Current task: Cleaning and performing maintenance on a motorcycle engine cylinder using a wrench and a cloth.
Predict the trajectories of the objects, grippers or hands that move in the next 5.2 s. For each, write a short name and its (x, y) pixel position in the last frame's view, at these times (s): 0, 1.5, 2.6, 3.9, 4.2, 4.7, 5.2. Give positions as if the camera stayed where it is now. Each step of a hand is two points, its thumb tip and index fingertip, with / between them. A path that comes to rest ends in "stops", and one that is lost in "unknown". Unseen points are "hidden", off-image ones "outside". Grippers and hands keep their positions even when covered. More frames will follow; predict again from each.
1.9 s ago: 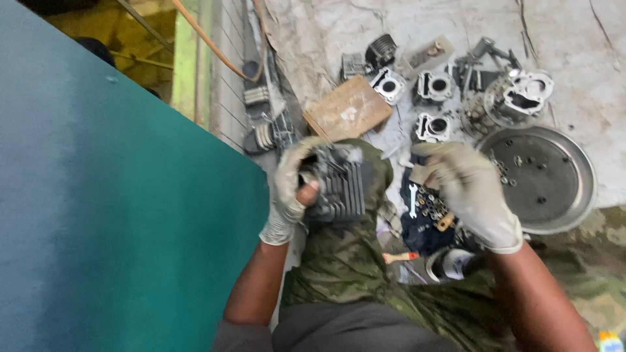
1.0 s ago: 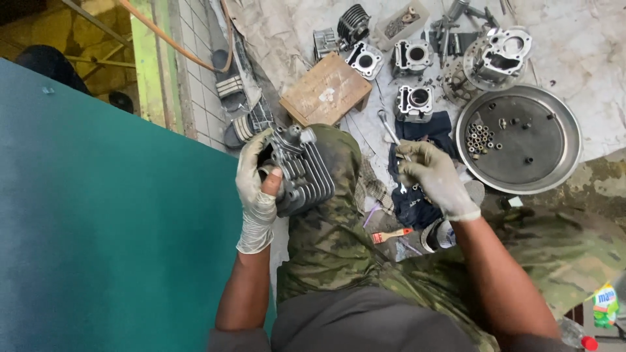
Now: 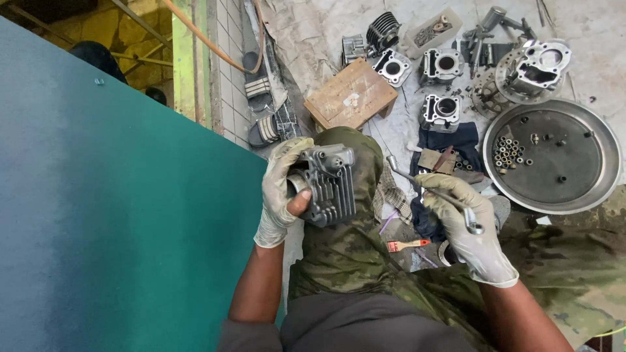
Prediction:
grey finned engine cylinder: (324, 185) (321, 179) (337, 221) (344, 222) (349, 229) (342, 217) (350, 220)
offset ring wrench: (434, 194) (457, 169) (421, 180) (436, 202) (411, 217) (420, 236) (427, 247)
left hand: (313, 198)/(307, 145) (336, 195)/(287, 148) (328, 234)/(337, 175) (341, 236)/(341, 178) (341, 251)/(358, 189) (333, 228)/(319, 180) (345, 231)/(327, 181)
right hand: (424, 197)/(424, 181) (458, 178)/(457, 166) (408, 193)/(395, 174) (423, 213)/(402, 201) (403, 213)/(391, 209) (404, 237)/(393, 213) (410, 250)/(396, 224)

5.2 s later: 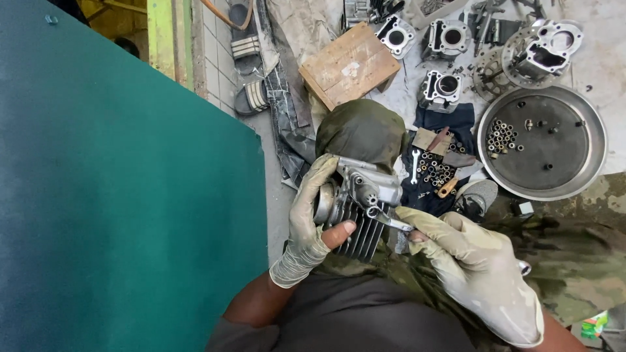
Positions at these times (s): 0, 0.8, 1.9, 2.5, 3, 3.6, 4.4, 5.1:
grey finned engine cylinder: (358, 207) (330, 195) (330, 187) (373, 131) (366, 144) (342, 193) (338, 199) (341, 201)
offset ring wrench: (435, 238) hidden (399, 179) stops
open-end wrench: (415, 167) (415, 167) hidden hidden hidden (421, 217) (369, 231) (439, 218)
left hand: (352, 220)/(333, 163) (316, 211)/(308, 158) (298, 172)/(288, 139) (356, 117)/(343, 97) (368, 143)/(355, 115) (329, 201)/(319, 153) (328, 214)/(309, 163) (330, 215)/(311, 165)
right hand: (419, 242)/(407, 213) (526, 159)/(520, 128) (415, 157)/(411, 155) (413, 155)/(415, 157) (444, 147)/(449, 151) (450, 237)/(440, 229) (381, 258)/(381, 228) (440, 275)/(466, 247)

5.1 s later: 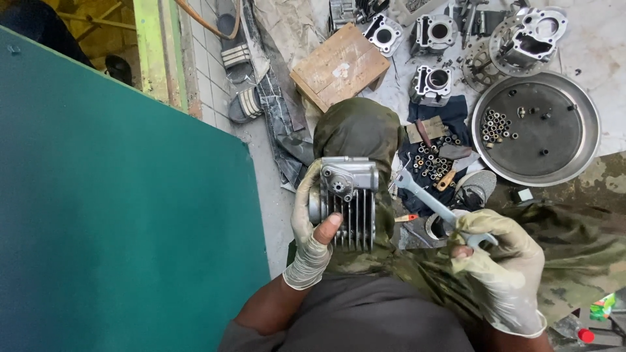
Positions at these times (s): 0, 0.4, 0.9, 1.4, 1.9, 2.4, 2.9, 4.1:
grey finned engine cylinder: (346, 200) (345, 198) (352, 199) (355, 197) (338, 196) (328, 184) (336, 188) (343, 188)
open-end wrench: (442, 210) (450, 212) (385, 216) (368, 203) (417, 187) (458, 173) (415, 178) (404, 167)
left hand: (337, 214)/(314, 167) (338, 212)/(315, 166) (343, 213)/(320, 166) (350, 218)/(323, 170) (329, 210)/(314, 160) (305, 185)/(329, 143) (321, 195)/(339, 147) (331, 194)/(346, 149)
right hand: (447, 265)/(471, 235) (451, 221)/(452, 207) (395, 237)/(395, 200) (378, 226)/(379, 190) (426, 206)/(415, 161) (480, 185)/(482, 171) (433, 196)/(431, 188) (419, 178)/(392, 159)

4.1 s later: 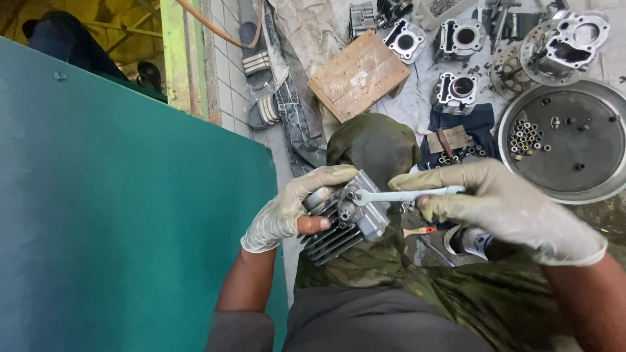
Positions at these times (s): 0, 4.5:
open-end wrench: (409, 196) (454, 190)
right hand: (423, 210)/(398, 186) (430, 169)/(428, 166)

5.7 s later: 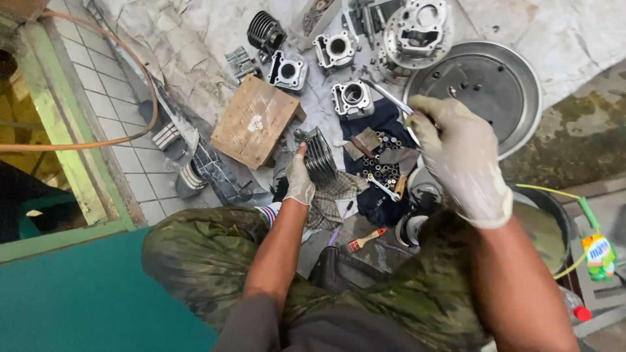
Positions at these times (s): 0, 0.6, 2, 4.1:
grey finned engine cylinder: (318, 156) (315, 129) (321, 127) (328, 107)
offset ring wrench: (399, 104) (387, 105) (379, 146) (384, 162)
engine cylinder block with silver face: (335, 50) (335, 50) (335, 50) (334, 29)
left hand: (305, 143)/(303, 153) (305, 113)/(305, 124) (311, 123)/(311, 136) (325, 24)/(324, 28)
right hand: (416, 119)/(409, 103) (408, 118)/(402, 102) (395, 164)/(391, 137) (402, 183)/(398, 153)

